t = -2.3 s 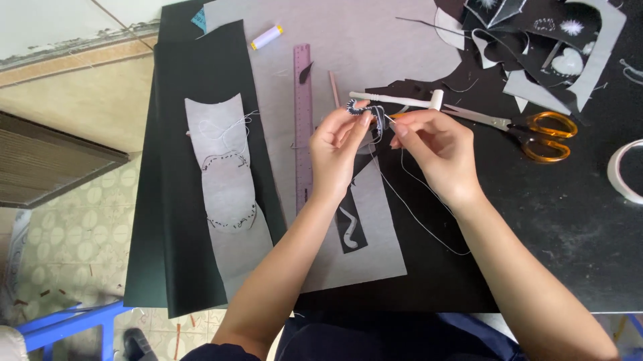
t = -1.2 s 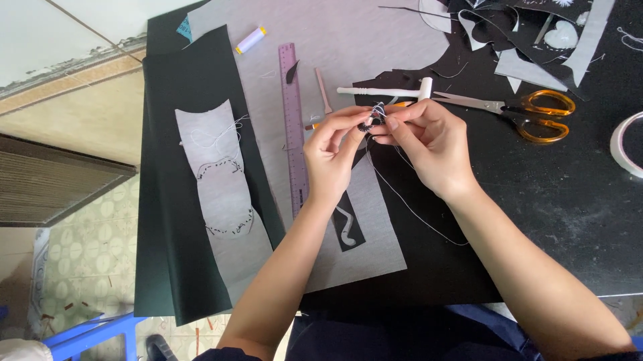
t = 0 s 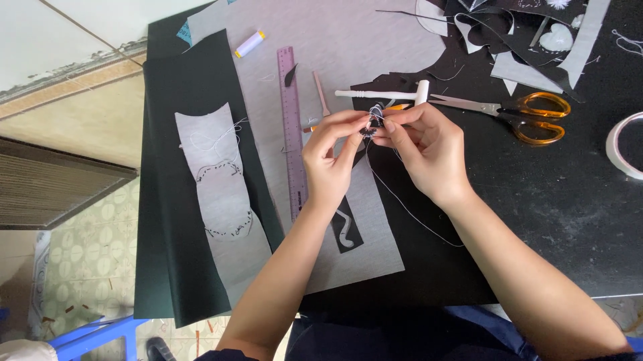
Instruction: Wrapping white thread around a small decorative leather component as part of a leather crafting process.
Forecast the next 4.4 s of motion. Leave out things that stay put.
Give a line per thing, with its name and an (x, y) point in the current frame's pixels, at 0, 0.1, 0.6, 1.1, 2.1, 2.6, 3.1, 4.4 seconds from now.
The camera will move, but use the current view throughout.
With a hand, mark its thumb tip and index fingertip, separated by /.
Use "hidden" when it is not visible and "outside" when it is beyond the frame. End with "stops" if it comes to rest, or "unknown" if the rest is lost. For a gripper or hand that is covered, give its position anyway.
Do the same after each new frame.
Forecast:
small black leather piece with white stitching: (374, 120) (374, 121) (370, 117) (366, 122) (364, 112) (368, 114) (353, 109) (367, 120)
white thread with needle: (398, 199) (397, 198) (398, 198) (402, 201) (400, 200) (403, 198) (386, 176) (391, 176)
left hand: (363, 127)/(368, 121) (363, 128)/(369, 121) (360, 122)/(359, 110) (361, 122)/(361, 109) (359, 121)/(355, 112) (356, 123)/(353, 116) (346, 116)/(338, 109) (363, 124)/(358, 117)
right hand: (388, 122)/(386, 118) (387, 124)/(385, 119) (387, 123)/(384, 120) (406, 106)/(400, 109) (389, 122)/(385, 121) (373, 151)/(371, 147) (379, 135)/(375, 131) (380, 129)/(376, 116)

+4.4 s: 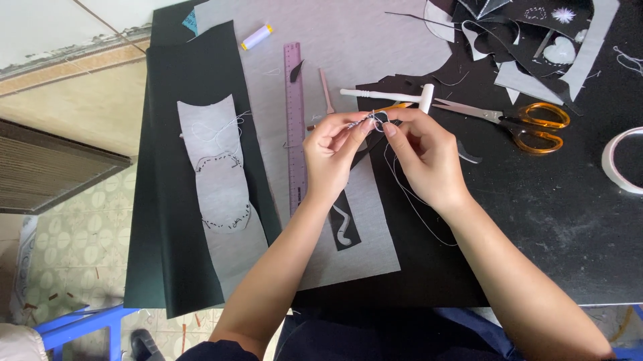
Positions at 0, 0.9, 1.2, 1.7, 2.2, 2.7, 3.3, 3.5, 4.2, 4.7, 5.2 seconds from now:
small black leather piece with white stitching: (376, 119) (375, 120) (375, 125) (375, 130) (386, 136) (390, 142) (387, 142) (372, 124) (364, 117) stops
white thread with needle: (396, 175) (397, 175) (397, 175) (399, 184) (384, 124) (387, 131) (384, 128) (372, 130) (396, 171) (400, 178) (402, 179)
left hand: (371, 123)/(366, 116) (371, 124)/(368, 118) (371, 127)/(371, 120) (364, 128)/(370, 126) (379, 136)/(381, 139) (383, 142)/(385, 143) (379, 141)/(381, 145) (362, 129)/(360, 124) (353, 119)/(349, 112) (357, 122)/(354, 113) (358, 121)/(355, 113)
right hand: (388, 128)/(384, 116) (389, 127)/(383, 117) (390, 128)/(385, 119) (388, 129)/(380, 125) (396, 132)/(388, 130) (404, 138)/(393, 134) (400, 136)/(390, 130) (385, 129)/(378, 119) (410, 119)/(397, 121) (384, 132)/(387, 113) (382, 132)/(377, 114)

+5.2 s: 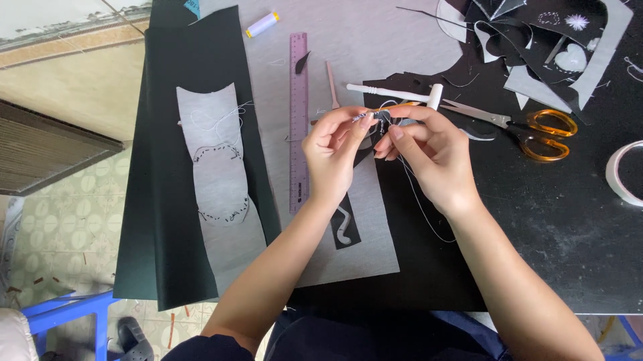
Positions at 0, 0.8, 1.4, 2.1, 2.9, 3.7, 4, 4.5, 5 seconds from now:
small black leather piece with white stitching: (379, 117) (378, 121) (378, 125) (378, 123) (379, 126) (396, 134) (400, 138) (400, 139) (381, 119)
white thread with needle: (410, 180) (409, 177) (408, 175) (409, 176) (410, 175) (402, 109) (403, 114) (404, 115) (387, 111)
left hand: (368, 118)/(365, 110) (370, 119)/(367, 111) (370, 121)/(371, 112) (370, 119)/(371, 112) (370, 122)/(372, 115) (388, 137)/(393, 135) (391, 137)/(395, 138) (393, 139)/(396, 138) (375, 123)/(371, 112)
right hand: (393, 131)/(388, 112) (393, 132)/(388, 113) (396, 130)/(389, 112) (392, 133)/(387, 115) (396, 128)/(387, 120) (412, 132)/(403, 119) (416, 137)/(404, 125) (415, 134)/(404, 124) (394, 124)/(396, 120)

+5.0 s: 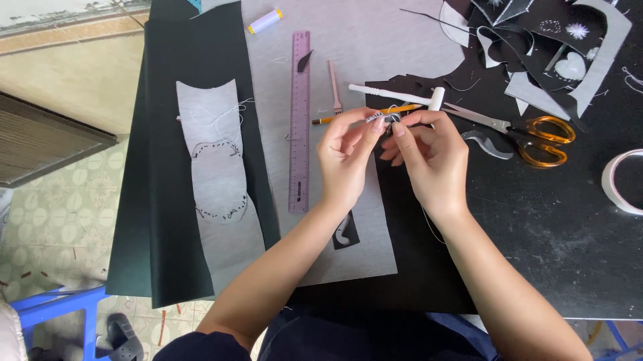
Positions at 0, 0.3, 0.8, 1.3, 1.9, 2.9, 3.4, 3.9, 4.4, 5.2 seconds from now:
small black leather piece with white stitching: (386, 119) (381, 118) (382, 122) (388, 125) (401, 134) (379, 120) (391, 128) (395, 132) (400, 134) (374, 113)
white thread with needle: (392, 112) (392, 123) (416, 186) (390, 122) (396, 121) (383, 111) (391, 116) (395, 118) (398, 120) (406, 177)
left hand: (379, 124)/(375, 113) (378, 124)/(372, 107) (371, 119)/(368, 106) (378, 120)/(381, 112) (388, 135)/(401, 138) (369, 119)/(370, 138) (381, 131)/(381, 150) (385, 134)/(380, 154) (386, 135)/(382, 157) (366, 120)/(357, 134)
right hand: (399, 125)/(401, 121) (400, 125)/(397, 128) (394, 133)/(385, 120) (404, 130)/(395, 117) (416, 136)/(402, 122) (400, 128)/(399, 121) (396, 131)/(389, 130) (400, 130)/(394, 129) (403, 129)/(396, 127) (408, 120)/(394, 125)

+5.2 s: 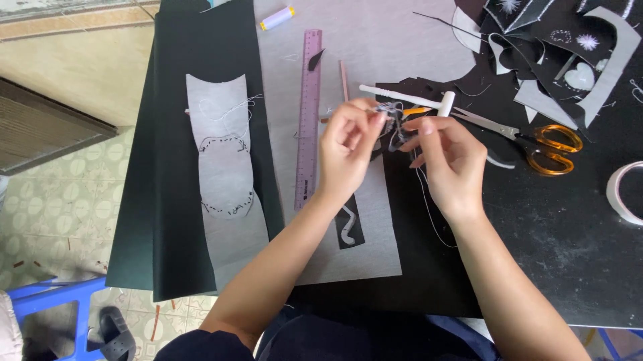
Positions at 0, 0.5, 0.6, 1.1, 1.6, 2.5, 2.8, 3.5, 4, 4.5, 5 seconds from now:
small black leather piece with white stitching: (390, 113) (388, 108) (391, 109) (396, 113) (388, 107) (390, 118) (405, 128) (394, 122) (402, 120) (410, 129) (406, 126)
white thread with needle: (419, 178) (402, 170) (403, 167) (416, 169) (417, 165) (407, 174) (411, 177) (421, 181) (425, 181) (424, 180) (421, 160)
left hand: (382, 120)/(372, 134) (382, 118)/(363, 117) (387, 119)/(368, 118) (392, 122)/(375, 116) (387, 117)/(372, 112) (388, 120)/(373, 120) (398, 129)/(390, 133) (386, 121)/(376, 122) (402, 131)/(379, 106) (409, 137)/(387, 109) (403, 129)/(383, 111)
right hand: (424, 122)/(408, 126) (406, 130)/(404, 123) (411, 129)/(407, 124) (439, 118)/(425, 123) (425, 132)/(433, 119) (403, 141)/(406, 142) (407, 137)/(401, 138) (462, 108)/(434, 112) (425, 124)/(411, 128) (430, 123)/(421, 125) (505, 101)/(497, 102)

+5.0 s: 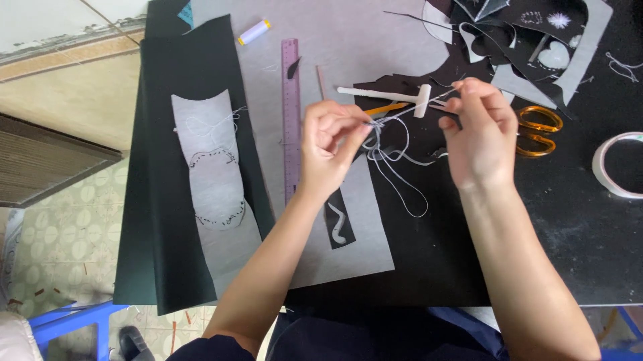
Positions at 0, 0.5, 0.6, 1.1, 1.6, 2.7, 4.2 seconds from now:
small black leather piece with white stitching: (372, 124) (370, 126) (373, 128) (373, 133) (375, 130) (382, 138) (298, 96)
white thread with needle: (392, 155) (388, 157) (390, 158) (390, 159) (394, 158) (395, 165) (414, 93)
left hand: (369, 127)/(347, 113) (370, 129)/(346, 111) (372, 131)/(348, 113) (367, 133)/(358, 129) (372, 131)/(350, 116) (382, 140)/(360, 131) (299, 103)/(270, 105)
right hand: (466, 90)/(459, 91) (453, 90)/(442, 96) (457, 89)/(445, 95) (457, 92)/(445, 95) (463, 91)/(451, 91) (442, 99)/(430, 97) (578, 67)/(573, 65)

